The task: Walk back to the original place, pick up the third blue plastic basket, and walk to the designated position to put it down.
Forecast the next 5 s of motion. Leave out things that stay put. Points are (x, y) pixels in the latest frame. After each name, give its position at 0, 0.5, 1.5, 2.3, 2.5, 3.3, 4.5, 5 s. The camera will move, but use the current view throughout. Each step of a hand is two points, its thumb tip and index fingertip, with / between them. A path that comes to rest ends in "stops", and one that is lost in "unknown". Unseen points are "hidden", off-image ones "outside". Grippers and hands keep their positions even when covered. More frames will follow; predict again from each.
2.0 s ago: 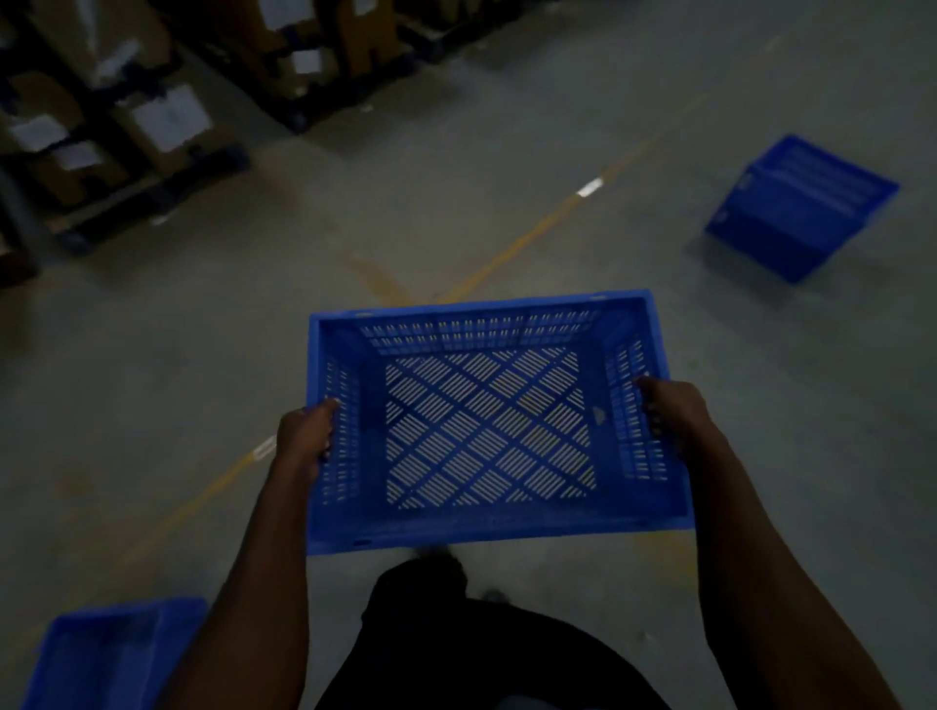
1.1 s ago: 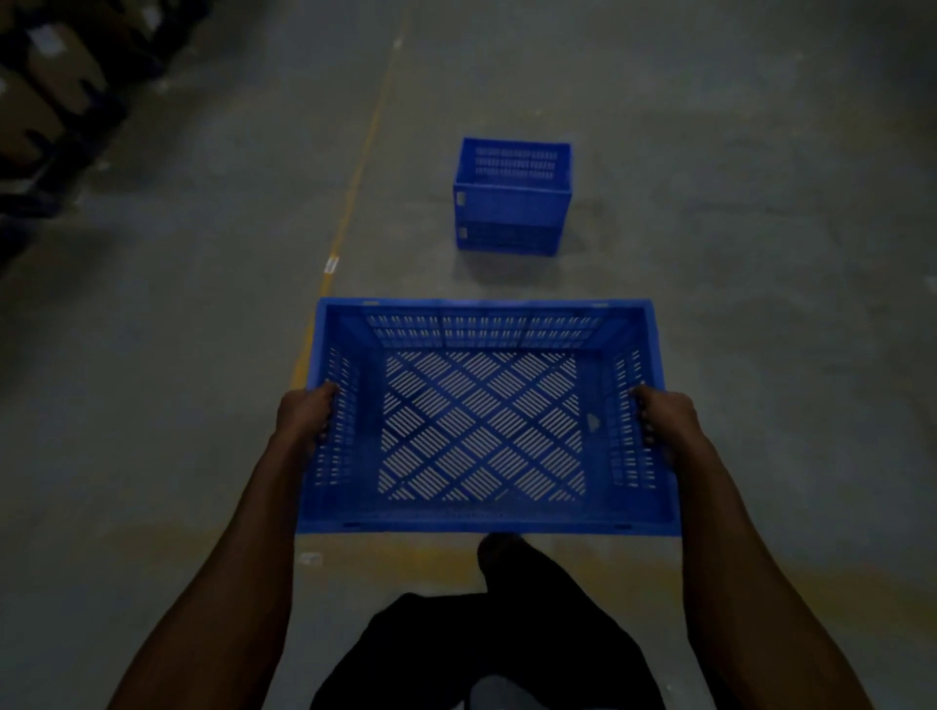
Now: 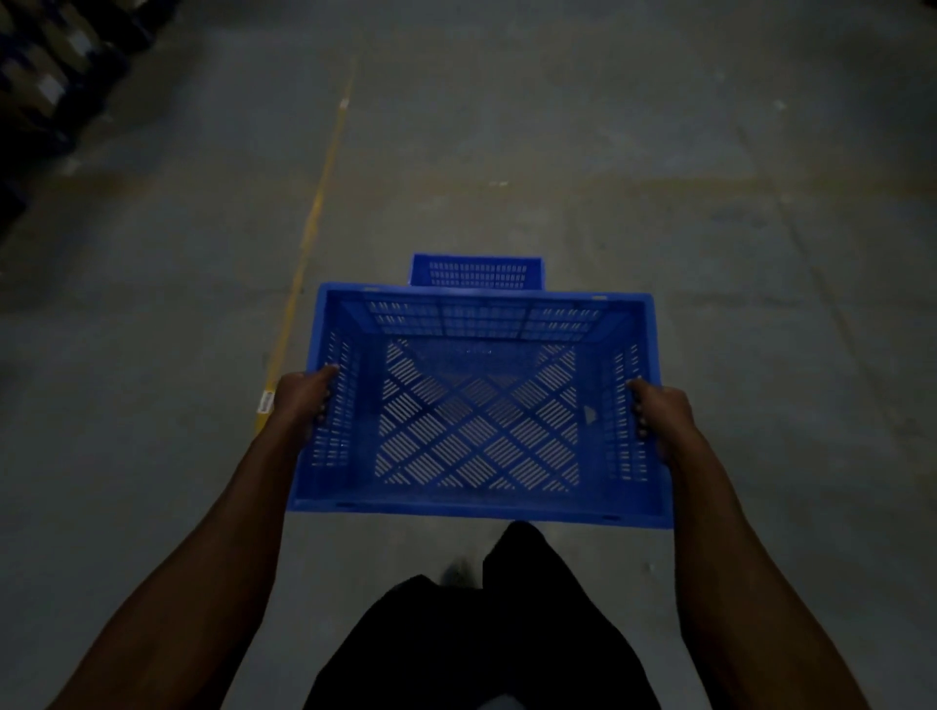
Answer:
blue plastic basket with lattice bottom: (480, 405) (494, 266) (484, 260) stops
left hand: (338, 368)/(329, 388) (380, 232)/(376, 258) (422, 245)/(416, 251) (410, 242)/(405, 253) stops
right hand: (630, 384)/(637, 401) (605, 246)/(611, 257) (551, 251)/(553, 256) (541, 253)/(542, 259) (542, 254)/(542, 259) (544, 253)/(546, 258) (542, 252)/(542, 255) (548, 237)/(543, 254)

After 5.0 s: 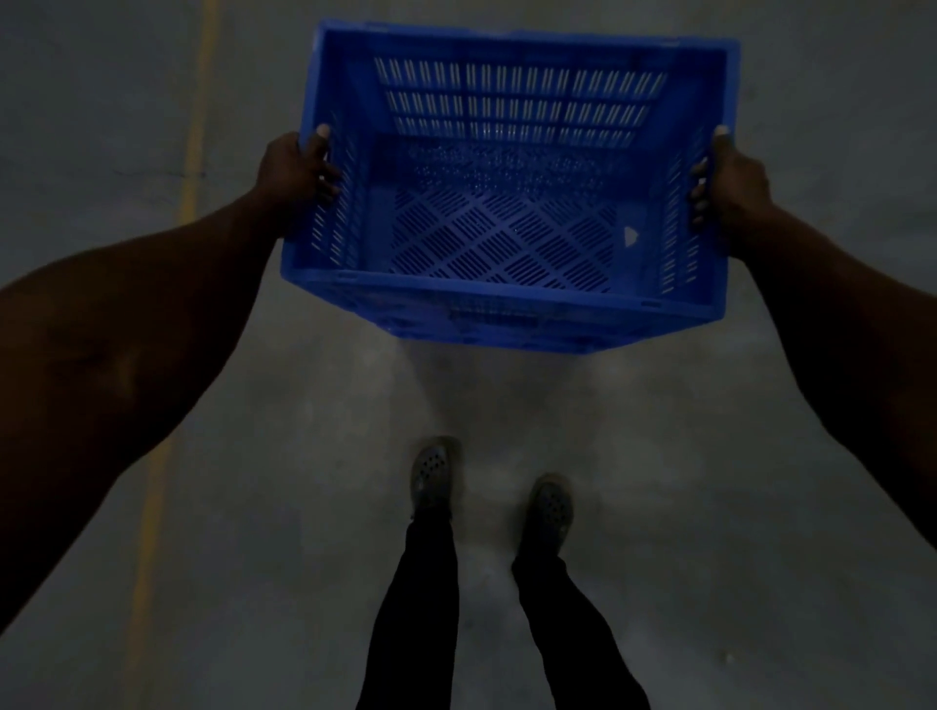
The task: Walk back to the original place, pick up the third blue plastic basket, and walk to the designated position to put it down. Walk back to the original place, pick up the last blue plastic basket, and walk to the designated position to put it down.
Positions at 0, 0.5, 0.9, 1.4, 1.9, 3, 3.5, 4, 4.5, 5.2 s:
blue plastic basket with lattice bottom: (511, 187) (514, 185) (513, 186) (513, 180) (514, 175) (551, 225) (551, 225) hidden hidden hidden
left hand: (326, 124)/(326, 156) (336, 119)/(341, 151) (331, 121)/(330, 153) (327, 116)/(330, 155) (328, 127)/(291, 105) outside unknown
right hand: (727, 121)/(695, 173) (727, 124)/(698, 179) (725, 124)/(698, 179) (726, 116)/(697, 176) (692, 152)/(731, 162) unknown

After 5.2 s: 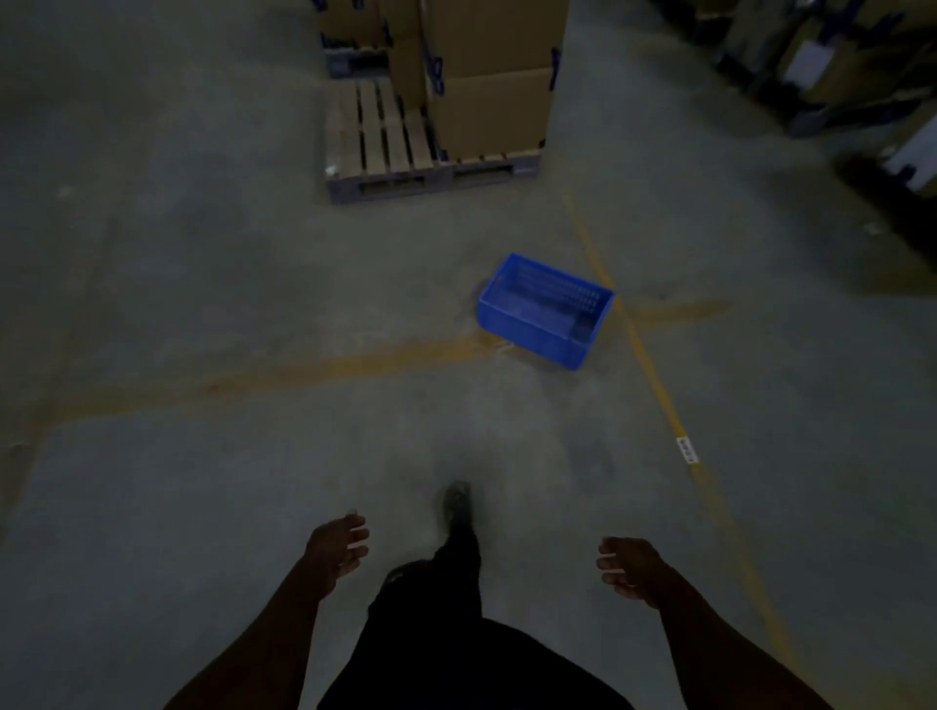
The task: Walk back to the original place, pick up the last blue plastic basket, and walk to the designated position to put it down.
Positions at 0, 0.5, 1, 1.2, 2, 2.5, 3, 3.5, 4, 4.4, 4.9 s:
blue plastic basket with solid bottom: (543, 310) (543, 310) (543, 310) (543, 310) (546, 309) (546, 312) (547, 300) (562, 252) (597, 252) (650, 333) (686, 531)
left hand: (359, 517)/(369, 529) (422, 294)/(426, 304) (474, 208)/(479, 213) (491, 196)/(497, 199) (510, 272)/(495, 275) (508, 272)/(505, 275) (502, 261)/(502, 259) (515, 196)/(511, 193) (572, 168)/(564, 165) (663, 220)/(653, 210) (793, 408)/(785, 395)
right hand: (604, 546)/(604, 561) (599, 350)/(595, 356) (607, 248)/(603, 253) (610, 234)/(606, 238) (590, 308)/(600, 322) (596, 309)/(593, 311) (601, 300)/(605, 299) (638, 249)/(635, 255) (679, 274)/(672, 278) (712, 401)/(692, 415) (672, 696)/(644, 687)

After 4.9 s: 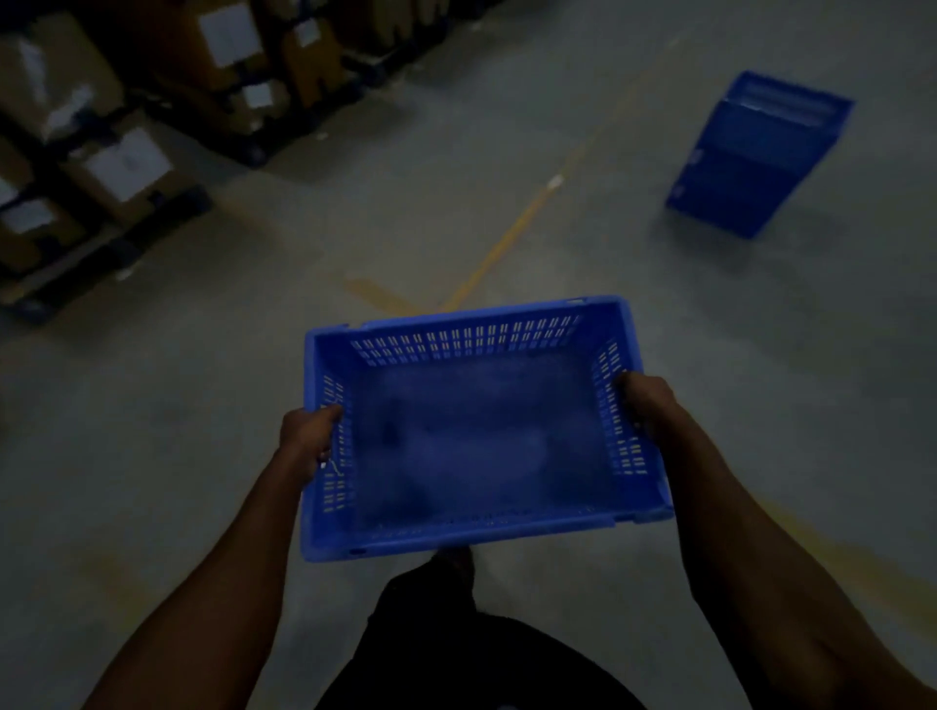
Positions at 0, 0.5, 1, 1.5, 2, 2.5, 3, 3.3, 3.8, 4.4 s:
blue plastic basket with solid bottom: (480, 430) (634, 307) (763, 230) (797, 160) (833, 98) (861, 48) (837, 38) (825, 47) (813, 65) (815, 64)
left hand: (340, 413)/(332, 424) (533, 241)/(526, 247) (673, 167)/(664, 174) (718, 110)/(707, 121) (768, 53)/(758, 60) outside/(793, 14) (785, 4)/(776, 12) (775, 15)/(768, 24) (764, 34)/(758, 42) (769, 32)/(760, 42)
right hand: (614, 383)/(619, 398) (775, 319)/(778, 331) (902, 245)/(903, 254) (918, 161)/(920, 166) (934, 102)/outside outside (912, 39)/(917, 38) (895, 49)/(899, 47) (877, 69)/(881, 66) (879, 70)/(885, 66)

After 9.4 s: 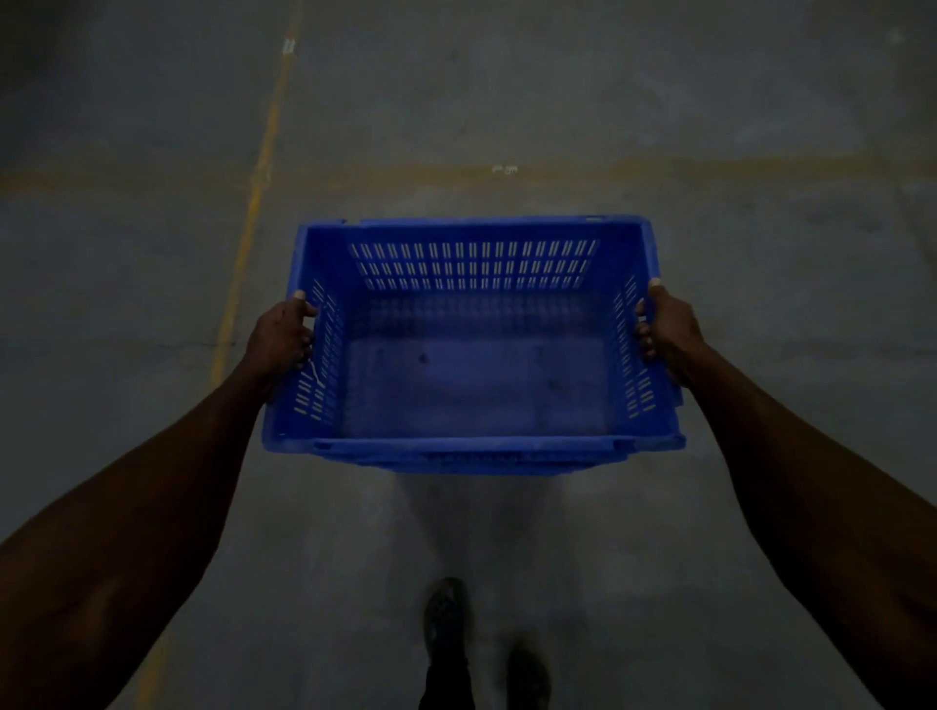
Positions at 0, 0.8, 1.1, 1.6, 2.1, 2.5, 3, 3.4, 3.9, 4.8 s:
left hand: (302, 289)/(312, 318) (305, 283)/(317, 311) (299, 289)/(314, 319) (298, 286)/(311, 312) (304, 360)/(294, 350) (307, 357)/(300, 347) (300, 368)/(290, 369) (302, 382)/(298, 381) (297, 377)/(291, 378) (294, 376)/(289, 374)
right hand: (656, 277)/(639, 315) (660, 275)/(643, 312) (655, 280)/(640, 319) (651, 270)/(634, 308) (646, 339)/(653, 323) (655, 365)/(674, 321) (649, 377)/(664, 334) (657, 382)/(665, 338) (652, 394)/(665, 350) (653, 389)/(664, 346)

